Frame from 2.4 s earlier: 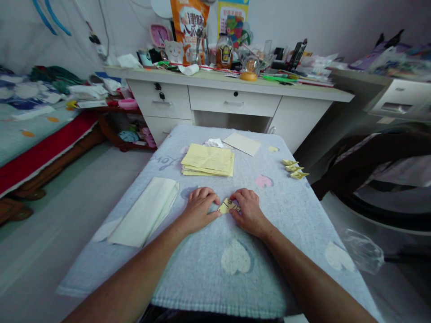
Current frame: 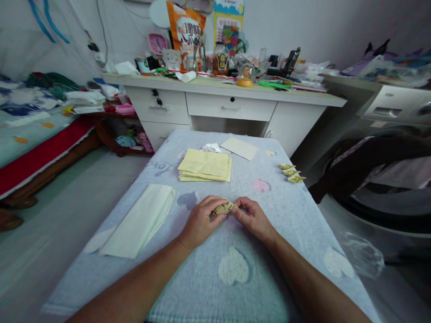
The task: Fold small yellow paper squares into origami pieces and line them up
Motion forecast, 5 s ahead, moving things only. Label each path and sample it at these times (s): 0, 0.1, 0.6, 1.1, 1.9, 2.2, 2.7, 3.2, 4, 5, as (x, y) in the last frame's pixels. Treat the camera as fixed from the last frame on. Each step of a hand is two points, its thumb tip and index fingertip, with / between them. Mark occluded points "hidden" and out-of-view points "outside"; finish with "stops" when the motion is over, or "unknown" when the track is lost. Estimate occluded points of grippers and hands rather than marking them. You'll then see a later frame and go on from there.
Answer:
left hand: (225, 214)/(229, 203) (225, 214)/(228, 202) (226, 216)/(228, 204) (223, 206)/(226, 201) (226, 216)/(223, 208) (228, 216)/(225, 213) (230, 222)/(226, 222) (227, 215)/(224, 203) (222, 220)/(226, 215) (221, 218)/(224, 219)
right hand: (231, 209)/(234, 214) (229, 213)/(233, 213) (228, 213)/(232, 212) (235, 215)/(230, 207) (227, 212)/(227, 216) (228, 211)/(228, 217) (227, 211)/(229, 218) (232, 207)/(234, 208) (236, 221)/(227, 212) (232, 218)/(228, 218)

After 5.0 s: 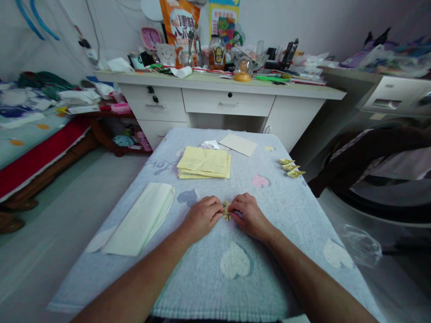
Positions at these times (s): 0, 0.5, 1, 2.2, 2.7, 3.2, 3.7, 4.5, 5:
left hand: (222, 214)/(224, 215) (221, 213)/(223, 215) (222, 210)/(222, 214) (222, 208)/(220, 211) (221, 206)/(219, 210) (220, 206)/(219, 208) (221, 204)/(229, 200) (223, 208)/(230, 202) (225, 209)/(226, 207)
right hand: (232, 214)/(228, 214) (233, 213)/(231, 213) (231, 210)/(231, 211) (231, 205)/(233, 209) (230, 204)/(234, 208) (230, 204)/(234, 207) (230, 205)/(234, 208) (230, 208)/(234, 207) (228, 209)/(234, 209)

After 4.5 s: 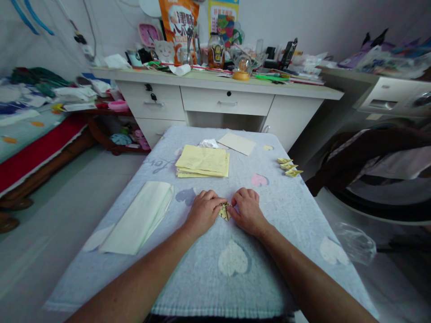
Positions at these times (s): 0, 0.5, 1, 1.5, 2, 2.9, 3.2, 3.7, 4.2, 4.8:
left hand: (221, 206)/(228, 201) (223, 207)/(225, 206) (224, 206)/(224, 206) (224, 206)/(218, 213) (226, 207)/(221, 211) (226, 206)/(222, 208) (226, 206)/(222, 209) (225, 205)/(226, 206) (226, 214)/(225, 202) (222, 210)/(225, 206)
right hand: (228, 207)/(233, 206) (226, 208)/(232, 208) (227, 207)/(230, 213) (227, 206)/(229, 212) (225, 209)/(231, 217) (233, 207)/(232, 208) (232, 205)/(233, 209) (233, 206)/(232, 205) stops

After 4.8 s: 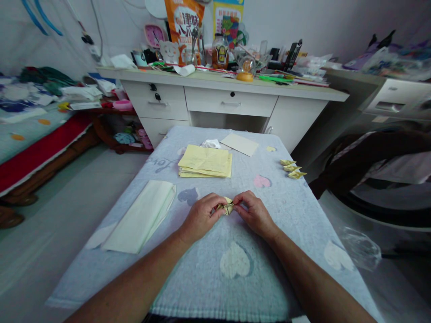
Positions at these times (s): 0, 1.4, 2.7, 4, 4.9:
left hand: (225, 210)/(228, 207) (225, 206)/(221, 200) (225, 210)/(224, 204) (224, 207)/(222, 196) (226, 212)/(223, 212)

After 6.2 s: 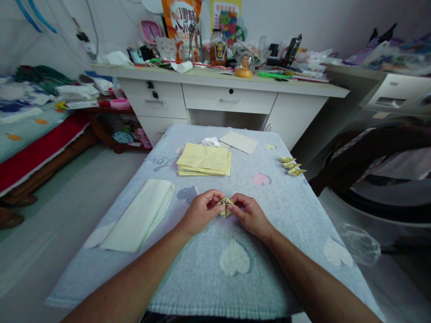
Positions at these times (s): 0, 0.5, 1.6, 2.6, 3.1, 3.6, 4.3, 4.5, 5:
left hand: (227, 207)/(225, 201) (223, 200)/(220, 200) (221, 215)/(220, 217) (218, 211)/(223, 207) (221, 210)/(225, 208) (221, 212)/(226, 208) (214, 215)/(226, 207) (214, 217)/(225, 208) (222, 213)/(223, 208)
right hand: (226, 206)/(228, 209) (224, 211)/(227, 203) (234, 214)/(230, 214) (229, 207)/(231, 209) (227, 208)/(232, 207) (226, 207)/(232, 205) (234, 205)/(232, 205) (232, 206)/(231, 205) (227, 210)/(226, 206)

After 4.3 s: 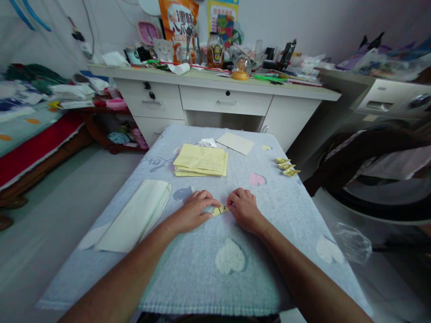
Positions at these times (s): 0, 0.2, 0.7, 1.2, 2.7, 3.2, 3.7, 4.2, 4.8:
small folded yellow paper with black print: (220, 210) (220, 210) (219, 209) (221, 206) (219, 201) (218, 202) (218, 202) (221, 208) (222, 211)
left hand: (210, 215)/(222, 207) (210, 217)/(221, 208) (218, 213)/(219, 208) (217, 205)/(220, 207) (222, 204)/(220, 205) (221, 204)/(218, 207) (220, 204)/(219, 205) (221, 204)/(224, 203) (222, 206)/(227, 207)

